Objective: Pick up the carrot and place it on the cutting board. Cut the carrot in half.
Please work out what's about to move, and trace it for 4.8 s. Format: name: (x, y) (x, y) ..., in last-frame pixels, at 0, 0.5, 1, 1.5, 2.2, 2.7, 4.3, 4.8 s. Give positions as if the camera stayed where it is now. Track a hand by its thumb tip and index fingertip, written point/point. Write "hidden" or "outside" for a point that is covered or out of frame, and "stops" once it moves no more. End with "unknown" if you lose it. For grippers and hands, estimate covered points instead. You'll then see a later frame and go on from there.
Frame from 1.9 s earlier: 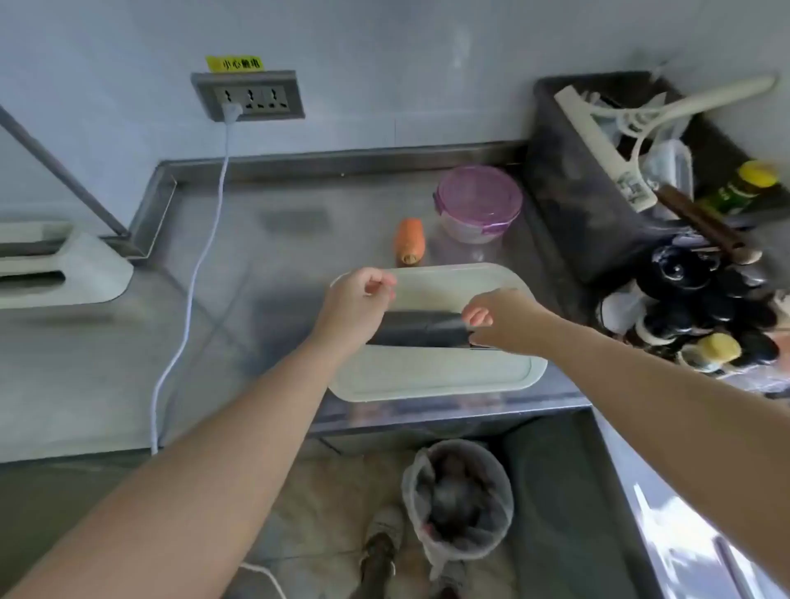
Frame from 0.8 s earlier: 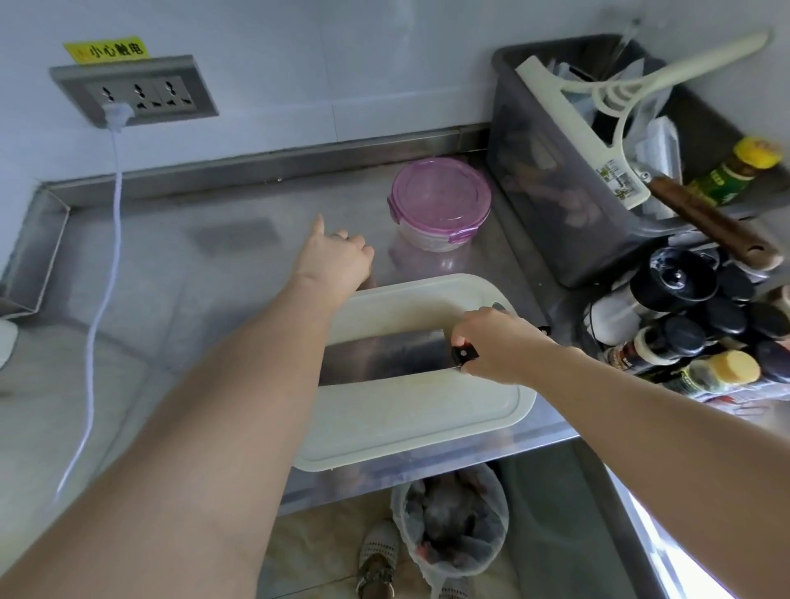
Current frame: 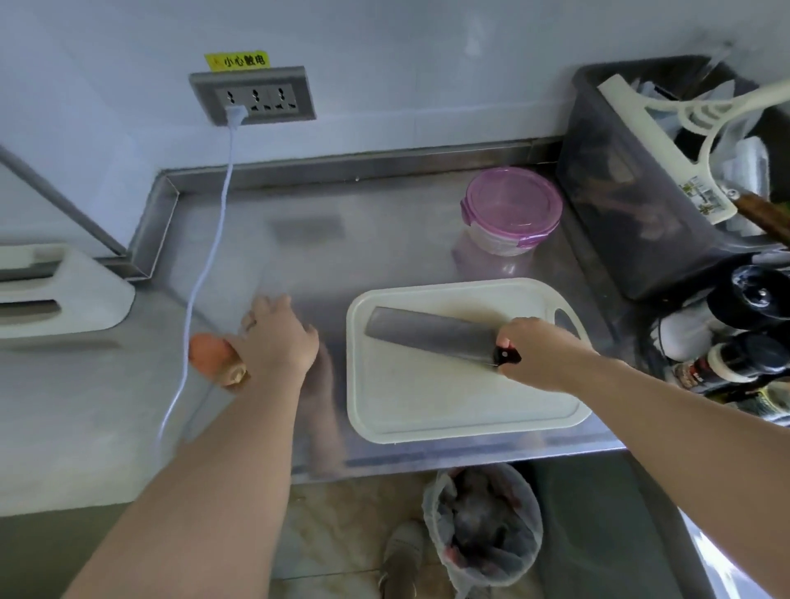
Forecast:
cleaver with black handle: (447, 337) (431, 332) (444, 320) (535, 343) (521, 339) (527, 343) (495, 344) (488, 349)
orange carrot: (216, 358) (259, 342) (302, 325) (449, 339) (428, 362) (465, 350) stops
left hand: (304, 324)/(285, 300) (239, 363)/(224, 337) (308, 340)/(301, 303) (462, 319)/(438, 301) (441, 381)/(437, 333) (473, 360)/(454, 312) (471, 354)/(451, 319) (469, 357)/(449, 316)
right hand: (512, 356)/(509, 360) (487, 354)/(492, 351) (488, 350)/(496, 347) (558, 363)/(567, 385) (540, 363)/(536, 355) (552, 367)/(542, 365) (528, 375)/(519, 369) (525, 390)/(518, 372)

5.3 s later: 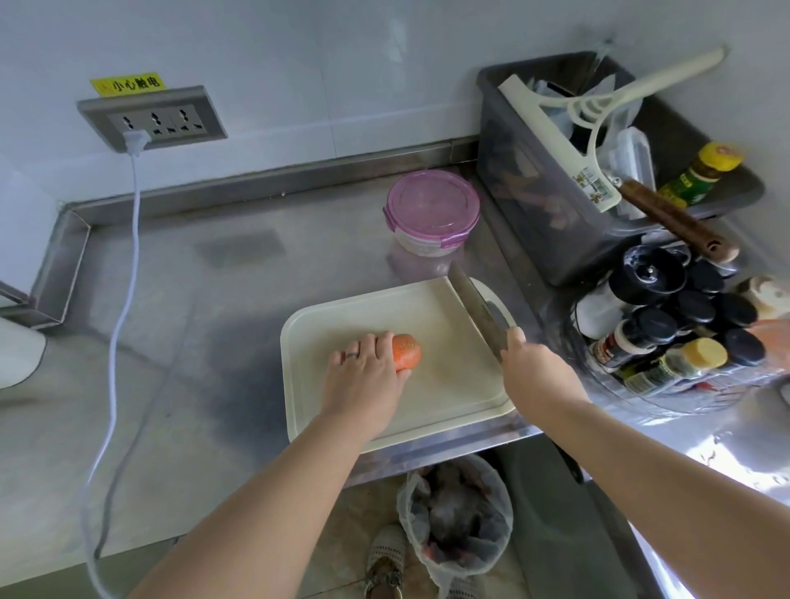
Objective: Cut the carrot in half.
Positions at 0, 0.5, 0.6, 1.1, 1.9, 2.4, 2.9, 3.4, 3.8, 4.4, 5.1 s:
cleaver with black handle: (488, 324) (494, 322) (481, 331) (459, 339) (429, 338) (436, 339) (414, 301) (391, 329) (387, 329) stops
orange carrot: (401, 352) (403, 349) (402, 351) (373, 364) (386, 354) (381, 339) stops
carrot stem end: (476, 326) (516, 307) stops
left hand: (406, 358)/(386, 319) (406, 357)/(387, 320) (403, 360)/(384, 321) (376, 370)/(360, 330) (393, 371)/(384, 330) (395, 357)/(376, 324) (393, 355)/(367, 316) (370, 327)/(369, 332) (370, 326)/(367, 326) (369, 324)/(368, 328) (371, 328)/(374, 334)
right hand: (515, 357)/(516, 331) (518, 349)/(519, 334) (506, 359)/(508, 346) (490, 377)/(487, 357) (458, 369)/(460, 358) (478, 379)/(467, 369) (454, 339)/(449, 325) (432, 362)/(425, 350) (433, 378)/(416, 336) (433, 371)/(412, 343) (420, 365)/(404, 343)

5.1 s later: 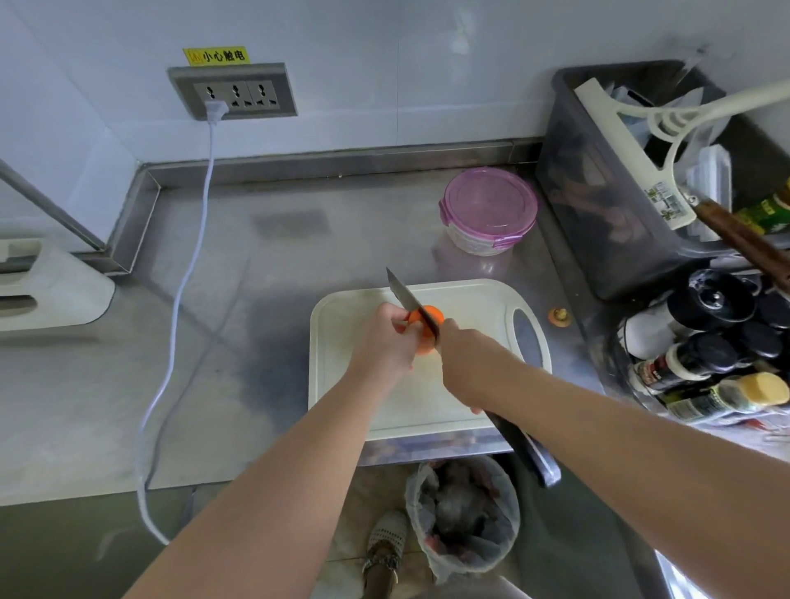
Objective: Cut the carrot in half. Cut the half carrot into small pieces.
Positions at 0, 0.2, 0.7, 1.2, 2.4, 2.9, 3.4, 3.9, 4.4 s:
cleaver with black handle: (426, 320) (425, 321) (423, 326) (427, 336) (479, 314) (489, 313) (500, 310) (496, 326) (479, 332)
carrot half: hidden hidden hidden hidden (400, 354) (405, 350) (452, 346) (456, 345) (459, 344)
left hand: (417, 317)/(419, 323) (418, 317)/(412, 313) (421, 318)/(414, 305) (424, 350)/(424, 325) (376, 335)/(372, 311) (385, 376)/(398, 342) (451, 330)/(433, 318) (453, 348)/(433, 319) (451, 341)/(438, 328)
right hand: (460, 358)/(446, 335) (458, 371)/(449, 328) (456, 369)/(445, 333) (463, 370)/(449, 338) (497, 344)/(504, 342) (508, 343)/(516, 340) (524, 342)/(528, 316) (520, 358)/(520, 355) (512, 364)/(505, 359)

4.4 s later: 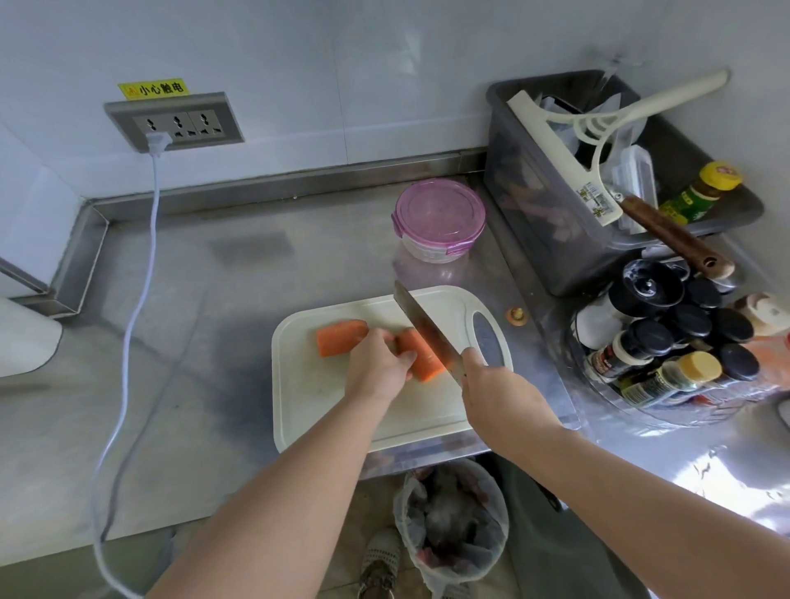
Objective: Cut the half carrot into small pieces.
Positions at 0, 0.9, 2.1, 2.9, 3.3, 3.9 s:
cleaver with black handle: (437, 340) (430, 347) (423, 344) (420, 342) (424, 341) (431, 348)
left hand: (413, 350)/(400, 339) (419, 354)/(400, 340) (415, 357)/(399, 341) (415, 357)/(399, 339) (417, 357)/(397, 339) (382, 317)/(387, 302)
right hand: (470, 368)/(464, 364) (465, 377)/(457, 372) (456, 381)/(449, 368) (450, 378)/(443, 369) (455, 374)/(446, 363) (474, 393)/(461, 358)

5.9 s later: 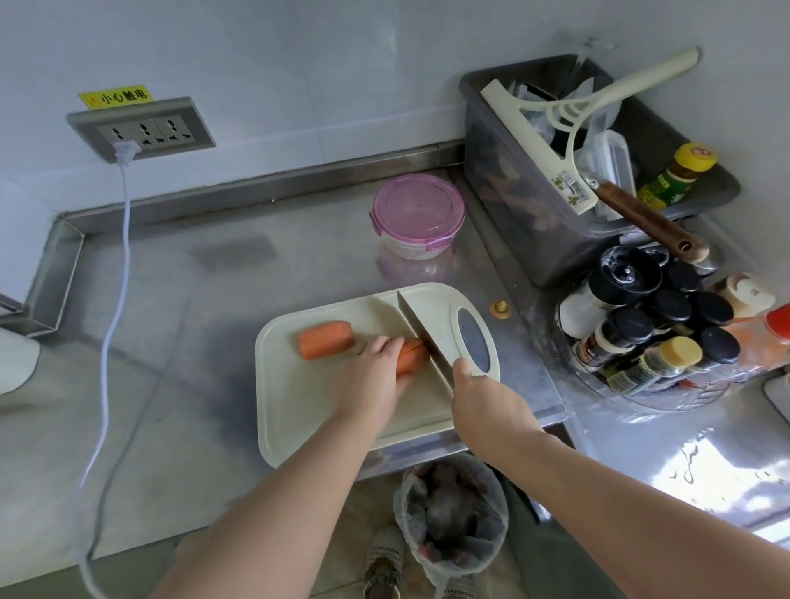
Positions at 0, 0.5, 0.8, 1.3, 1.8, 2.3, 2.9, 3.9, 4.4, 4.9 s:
cleaver with black handle: (432, 351) (419, 346) (426, 340) (416, 349) (414, 349) (414, 349) (402, 341) (410, 352) (402, 348) (410, 345)
carrot half: (410, 357) (402, 358) (402, 358) (399, 361) (399, 362) (398, 361) (397, 361) (394, 367) stops
left hand: (412, 367)/(401, 326) (406, 367)/(395, 336) (405, 366)/(399, 336) (405, 360)/(397, 350) (407, 355)/(398, 351) (407, 359)/(398, 347) (403, 364)/(398, 354) (399, 366)/(392, 355) (397, 368)/(392, 352) (393, 371)/(390, 349)
right hand: (467, 385)/(459, 375) (474, 400)/(450, 370) (456, 362)/(453, 355) (458, 399)/(434, 370) (470, 400)/(449, 370) (446, 378)/(439, 375) (443, 382)/(428, 352) (443, 380)/(436, 374) (441, 385)/(432, 358) (447, 376)/(441, 361)

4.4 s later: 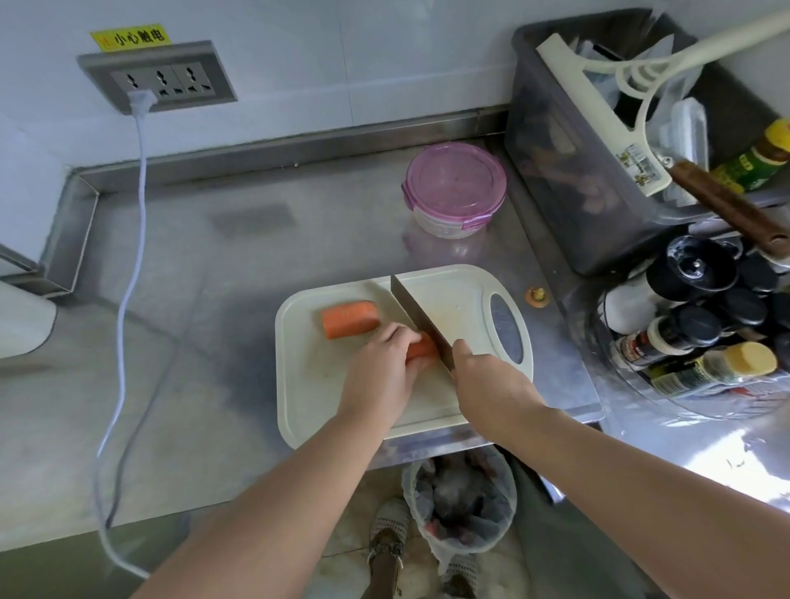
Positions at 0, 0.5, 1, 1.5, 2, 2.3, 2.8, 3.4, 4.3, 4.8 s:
cleaver with black handle: (431, 332) (441, 331) (437, 336) (426, 333) (445, 321) (444, 325) stops
small carrot slices: hidden hidden hidden (439, 315) (439, 315) (439, 315) (439, 315) (462, 329) (455, 326) (455, 326)
right hand: (470, 375)/(462, 345) (480, 366)/(473, 349) (471, 364)/(465, 363) (465, 371)/(456, 350) (484, 354)/(478, 343) (484, 358)/(477, 349) (487, 375)/(467, 355) (474, 361)/(473, 352) (482, 366)/(473, 347) (474, 353)/(472, 352)

